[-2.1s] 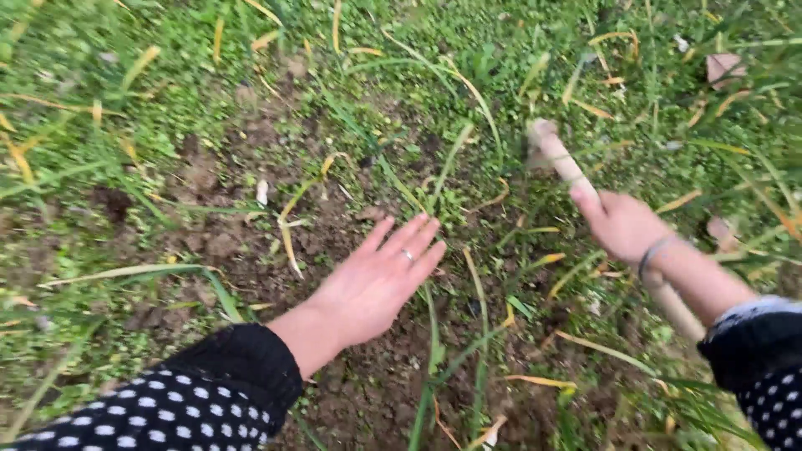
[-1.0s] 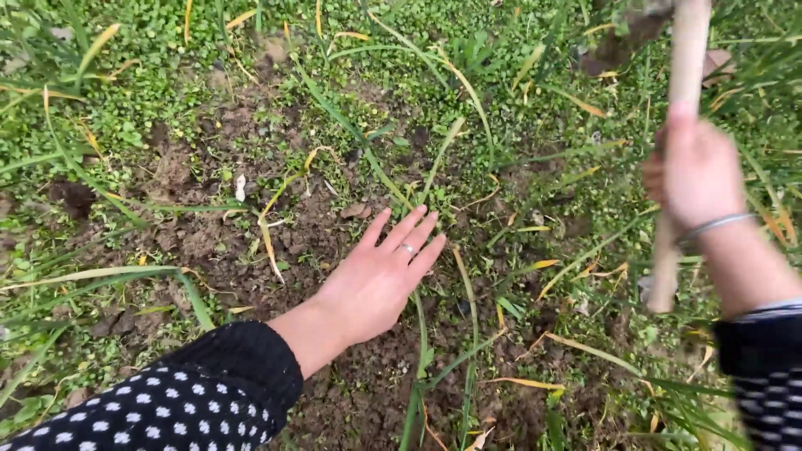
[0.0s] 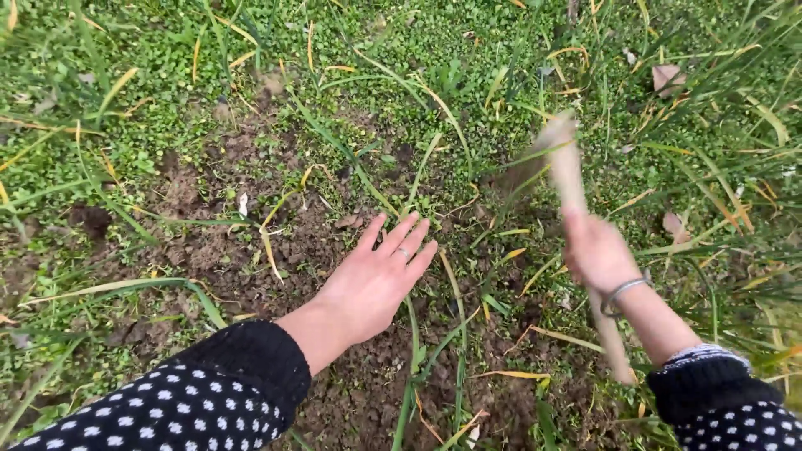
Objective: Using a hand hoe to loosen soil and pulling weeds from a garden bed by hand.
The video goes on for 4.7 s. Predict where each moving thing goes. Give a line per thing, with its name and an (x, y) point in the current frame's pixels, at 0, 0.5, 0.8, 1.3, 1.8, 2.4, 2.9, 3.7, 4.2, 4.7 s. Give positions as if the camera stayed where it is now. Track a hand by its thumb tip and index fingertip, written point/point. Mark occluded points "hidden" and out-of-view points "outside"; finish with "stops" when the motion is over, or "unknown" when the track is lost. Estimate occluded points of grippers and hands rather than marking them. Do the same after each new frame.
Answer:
wooden-handled hand hoe: (576, 223) (608, 238) (674, 204) (606, 269) (592, 276) (623, 248) (603, 294) (615, 293) (577, 278) (549, 268)
left hand: (386, 285)/(431, 247) (372, 291)/(429, 246) (375, 294)/(429, 252) (368, 302)/(429, 264) (363, 304)/(423, 268) (362, 302)/(417, 268) (361, 308)/(419, 271) (382, 285)/(419, 243) (529, 209)/(464, 123) (457, 234)/(427, 143)
right hand: (569, 211)/(562, 247) (596, 238)/(610, 274) (665, 196)/(658, 250) (590, 256)/(604, 304) (574, 266)/(586, 307) (620, 253)/(632, 292) (600, 309)/(586, 348) (622, 295)/(597, 335) (581, 309)/(561, 354) (555, 302)/(542, 352)

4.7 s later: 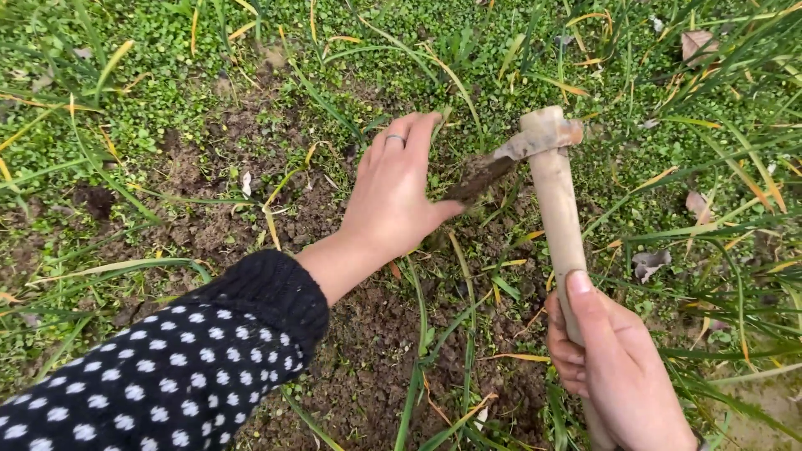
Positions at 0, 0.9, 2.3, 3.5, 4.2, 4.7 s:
wooden-handled hand hoe: (566, 244) (586, 243) (576, 252) (605, 240) (567, 247) (558, 260)
left hand: (469, 211)/(437, 113) (441, 221)/(440, 220) (435, 260)/(459, 194) (446, 212)/(462, 162) (472, 203)/(454, 201) (497, 177)/(447, 135)
right hand: (572, 280)/(558, 331) (590, 278)/(561, 328) (585, 289)/(548, 334) (609, 280)/(571, 321) (570, 286)/(551, 333) (557, 296)/(541, 338)

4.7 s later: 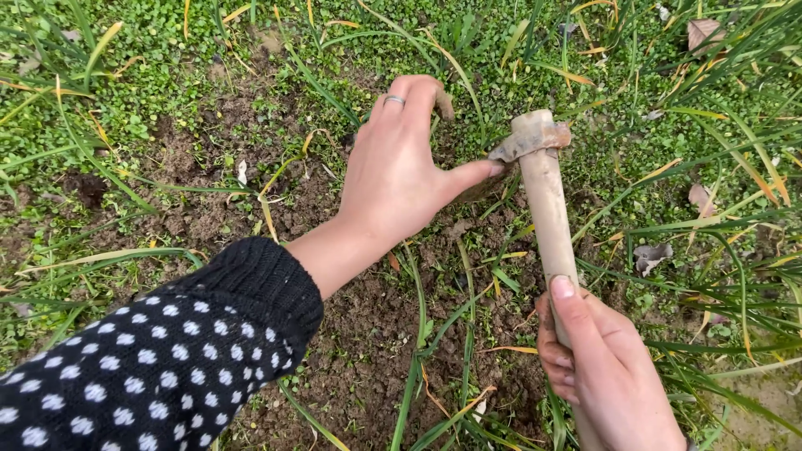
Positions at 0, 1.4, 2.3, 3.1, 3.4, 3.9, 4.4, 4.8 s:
wooden-handled hand hoe: (558, 251) (552, 242) (640, 233) (588, 250) (590, 267) (510, 315) (478, 316) (486, 310)
left hand: (497, 165)/(447, 121) (495, 174)/(438, 116) (442, 181)/(390, 123) (460, 240)/(476, 93) (439, 124)/(377, 95) (422, 167)/(401, 163) (439, 173)/(411, 172) (447, 166)/(415, 169)
right hand: (556, 287)/(540, 329) (555, 274)/(524, 322) (634, 282)/(588, 332) (604, 259)/(592, 321) (603, 283)/(584, 336) (510, 338)/(540, 319) (480, 333)/(502, 309) (491, 326)/(514, 304)

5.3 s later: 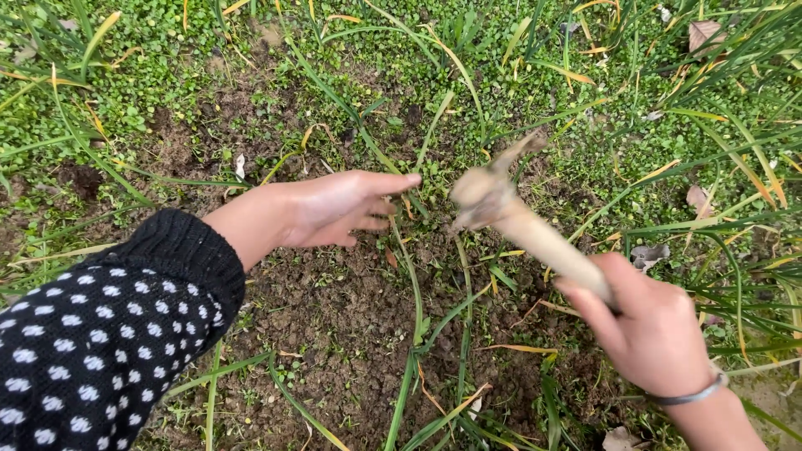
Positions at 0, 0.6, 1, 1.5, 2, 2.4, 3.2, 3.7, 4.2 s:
wooden-handled hand hoe: (564, 258) (648, 165) (637, 209) (608, 247) (573, 315) (584, 301) (613, 321) outside outside
left hand: (420, 180)/(403, 178) (406, 241)/(424, 180) (376, 238)/(407, 177) (352, 257)/(395, 202) (340, 281)/(378, 223) (317, 319)/(341, 273) (357, 285)/(382, 258) (492, 268)/(542, 246) (388, 206)/(430, 154)
right hand: (570, 295)/(587, 283) (635, 166)/(612, 189) (626, 201)/(616, 239) (596, 240)/(582, 269) (558, 322)/(568, 356) (562, 296)/(568, 319) (601, 317)/(610, 358) outside outside

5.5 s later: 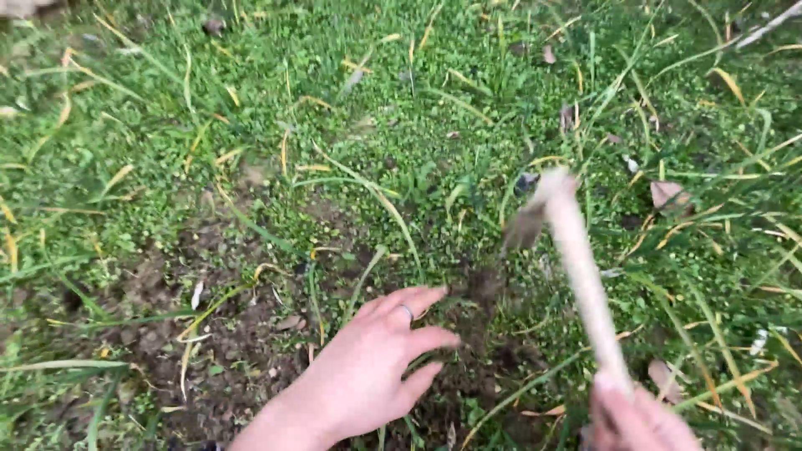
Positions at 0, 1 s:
wooden-handled hand hoe: (591, 301) (547, 290)
left hand: (434, 367)/(455, 344) (569, 346)/(548, 341)
right hand: (609, 367)/(607, 399) (560, 415)/(548, 362)

